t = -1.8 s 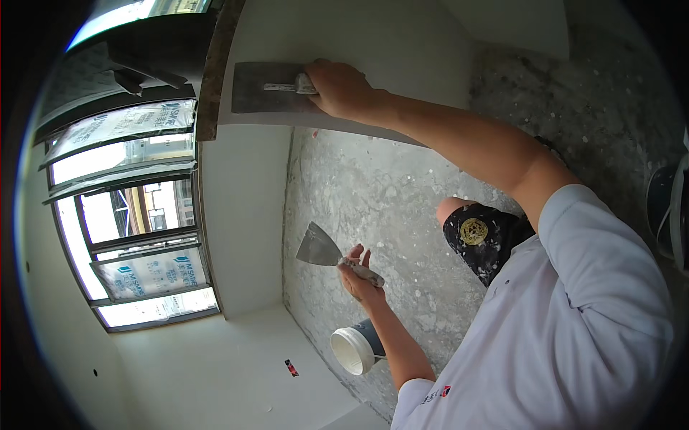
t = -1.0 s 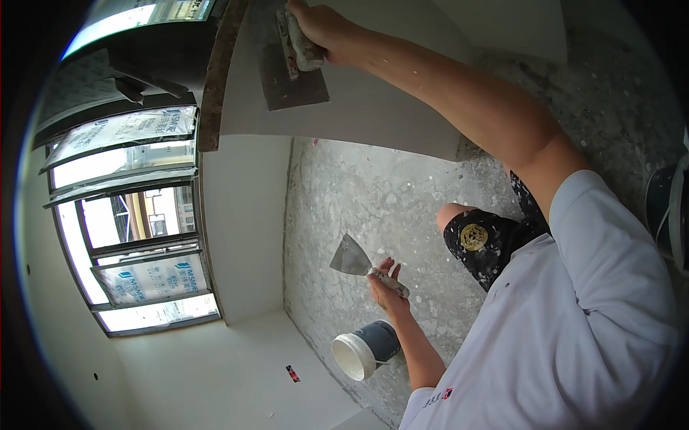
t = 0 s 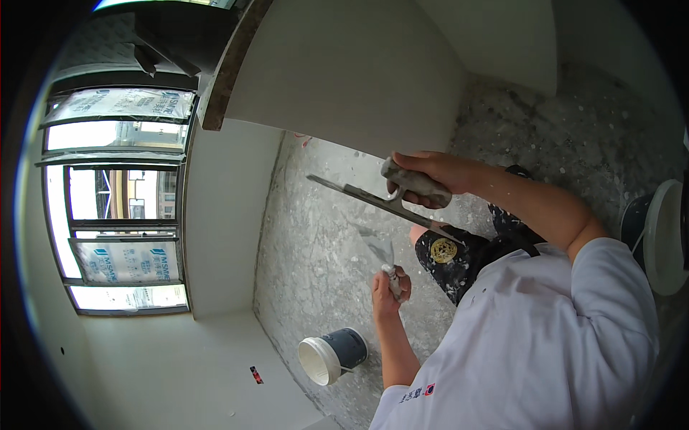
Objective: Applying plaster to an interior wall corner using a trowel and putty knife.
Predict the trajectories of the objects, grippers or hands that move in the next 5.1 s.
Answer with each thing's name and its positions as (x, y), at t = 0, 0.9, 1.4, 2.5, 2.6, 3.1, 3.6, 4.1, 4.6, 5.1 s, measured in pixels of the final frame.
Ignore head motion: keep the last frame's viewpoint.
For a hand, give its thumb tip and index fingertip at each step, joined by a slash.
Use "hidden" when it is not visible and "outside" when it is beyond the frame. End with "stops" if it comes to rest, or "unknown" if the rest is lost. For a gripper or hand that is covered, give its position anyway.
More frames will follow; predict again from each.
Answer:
rectangular steel plastering trowel: (394, 204) (373, 131) (305, 76) (308, 115) (295, 118) (300, 94) (317, 74) (269, 193) (486, 218) hidden
wide triangular putty knife: (382, 255) (343, 241) (382, 262) (391, 255) (393, 254) (396, 259) (401, 258) (397, 268) (440, 240) (481, 171)
left hand: (375, 269)/(397, 271) (346, 258)/(356, 264) (382, 278)/(395, 281) (391, 269)/(407, 272) (393, 269)/(408, 271) (397, 272)/(412, 276) (402, 272)/(418, 274) (398, 279)/(414, 280) (430, 240)/(453, 246) (470, 186)/(488, 201)
right hand: (397, 152)/(395, 191) (381, 147)/(399, 135) (319, 93)/(314, 68) (314, 120)/(330, 109) (303, 132)/(319, 117) (310, 95)/(324, 94) (322, 44)/(323, 68) (261, 185)/(276, 197) (492, 169)/(491, 196) unknown

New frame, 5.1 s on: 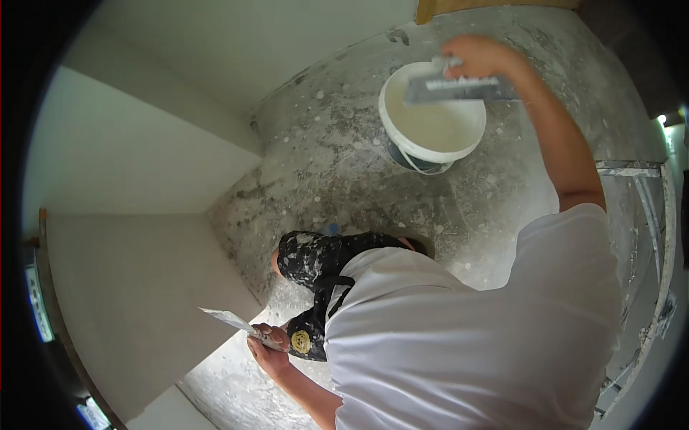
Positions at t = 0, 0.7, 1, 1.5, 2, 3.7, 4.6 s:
rectangular steel plastering trowel: (460, 87) (462, 145) (473, 126) (459, 68) (316, 48) (250, 273) (242, 221)
wide triangular putty knife: (241, 326) (270, 305) (264, 291) (239, 263) (237, 273) (244, 310) (231, 381)
left hand: (248, 341)/(266, 331) (273, 321)/(290, 316) (268, 308)/(286, 302) (246, 282)/(264, 276) (250, 290)/(266, 282) (253, 329)/(243, 329) (246, 384)/(242, 385)
right hand: (449, 75)/(453, 62) (441, 146)/(452, 136) (468, 124)/(468, 115) (473, 68)/(466, 56) (318, 39)/(300, 50) (247, 269)/(249, 282) (246, 227)/(247, 236)

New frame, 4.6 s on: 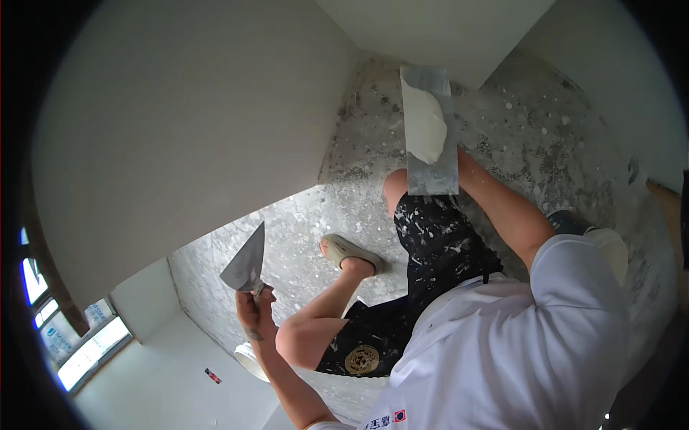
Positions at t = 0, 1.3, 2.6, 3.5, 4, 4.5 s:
rectangular steel plastering trowel: (430, 131) (326, 83) (508, 54) (349, 228) (359, 147) (344, 129)
wide triangular putty knife: (249, 269) (318, 282) (357, 222) (338, 254) (285, 245) (281, 274)
left hand: (265, 289)/(258, 283) (324, 298)/(326, 297) (346, 263)/(365, 265) (306, 264)/(301, 261) (276, 268)/(268, 261) (276, 289)/(267, 280)
right hand: (427, 142)/(415, 147) (330, 80)/(332, 86) (417, 95)/(395, 52) (352, 234)/(344, 228) (359, 150)/(348, 151) (344, 129)/(342, 130)

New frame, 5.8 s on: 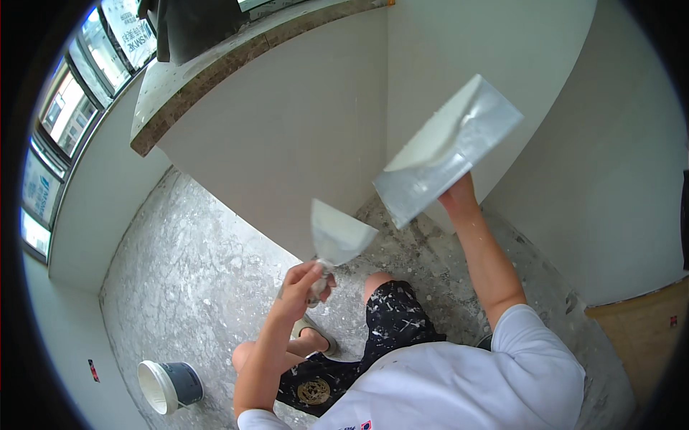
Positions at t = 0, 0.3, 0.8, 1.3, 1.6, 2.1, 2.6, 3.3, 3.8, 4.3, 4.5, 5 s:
rectangular steel plastering trowel: (449, 150) (448, 212) (417, 251) (372, 290) (374, 287) (382, 244) (373, 210) (369, 175) (359, 125) (335, 70) (356, 79) (401, 243)
wide triangular putty knife: (335, 243) (386, 255) (350, 235) (349, 244) (342, 248) (280, 247) (268, 273) (280, 264) (282, 255) (285, 241) (293, 226) (369, 252)
left hand: (317, 264)/(328, 271) (369, 275)/(372, 287) (341, 255)/(351, 260) (330, 257)/(331, 241) (319, 253)/(321, 238) (285, 270)/(279, 266) (276, 290)/(271, 290) (287, 281)/(281, 277) (287, 275)/(283, 267) (288, 265)/(286, 257) (294, 251)/(298, 250) (353, 264)/(358, 276)
right hand: (452, 149)/(437, 128) (428, 211)/(429, 187) (418, 248)/(409, 247) (361, 295)/(352, 296) (362, 290)/(353, 294) (383, 240)/(376, 239) (377, 207)/(372, 208) (376, 170)/(374, 179) (368, 121)/(367, 129) (361, 62)/(362, 67) (379, 61)/(379, 67) (408, 238)/(420, 229)

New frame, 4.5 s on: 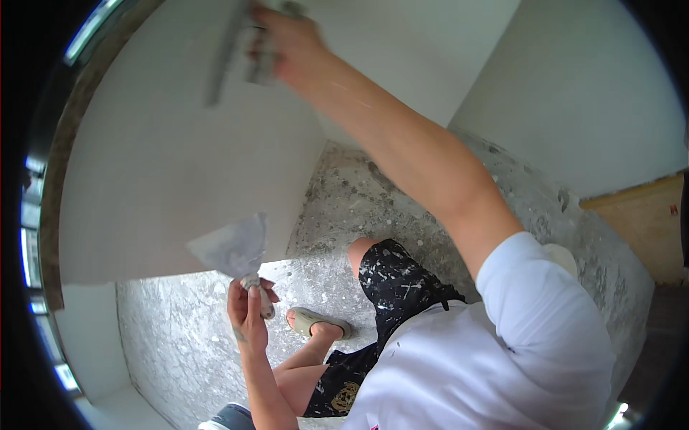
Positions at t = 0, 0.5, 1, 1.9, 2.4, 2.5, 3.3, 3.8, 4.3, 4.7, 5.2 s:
rectangular steel plastering trowel: (234, 45) (371, 233) (393, 211) (297, 65) (291, 65) (298, 84) (331, 242) (331, 245) (265, 19) (207, 58) (132, 262)
wide triangular putty knife: (239, 258) (337, 251) (275, 225) (277, 240) (259, 262) (255, 263) (278, 243) (272, 240) (260, 253) (216, 300) (234, 375)
left hand: (255, 287)/(259, 281) (325, 274)/(337, 282) (277, 254)/(276, 246) (274, 267)/(284, 271) (260, 284)/(270, 285) (257, 285)/(268, 286) (273, 268)/(289, 275) (257, 268)/(249, 258) (259, 278)/(249, 270) (235, 316)/(221, 310) (268, 382)/(258, 378)
right hand: (255, 9)/(259, 17) (378, 225)/(388, 205) (382, 179)/(375, 189) (304, 60)/(322, 55) (298, 66)/(317, 65) (306, 86)/(323, 84) (330, 241)/(334, 234) (329, 236)/(314, 238) (267, 13)/(271, 20) (212, 58)/(234, 53) (156, 261)/(153, 253)

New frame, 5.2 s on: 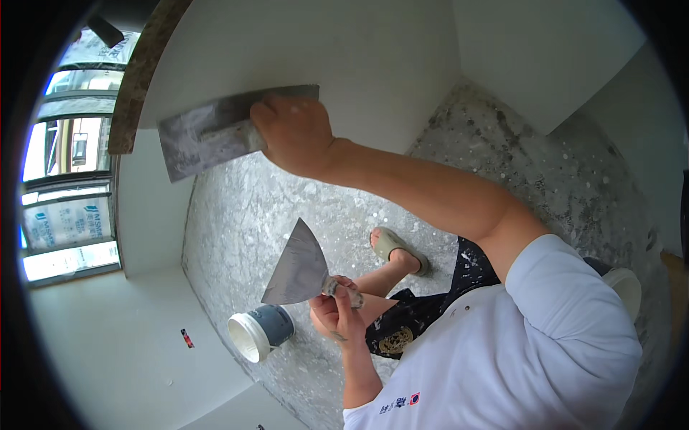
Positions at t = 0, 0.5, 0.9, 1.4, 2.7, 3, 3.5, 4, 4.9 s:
rectangular steel plastering trowel: (237, 129) (231, 114) (242, 114) (207, 123) outside outside outside (214, 137) (597, 198)
wide triangular putty knife: (306, 272) (319, 283) (339, 266) (353, 266) (384, 216) (385, 223) (395, 251) (363, 303) (408, 177)
left hand: (340, 289)/(330, 282) (350, 300)/(346, 296) (365, 288)/(361, 285) (377, 290)/(373, 282) (382, 240)/(397, 230) (383, 245)/(398, 251) (393, 272)/(406, 270) (369, 322)/(384, 305) (402, 202)/(421, 193)
right hand: (265, 134)/(266, 123) (259, 108)/(257, 105) (263, 93)/(257, 91) (232, 93)/(229, 91) outside outside outside (228, 162)/(232, 141) (609, 225)/(618, 200)

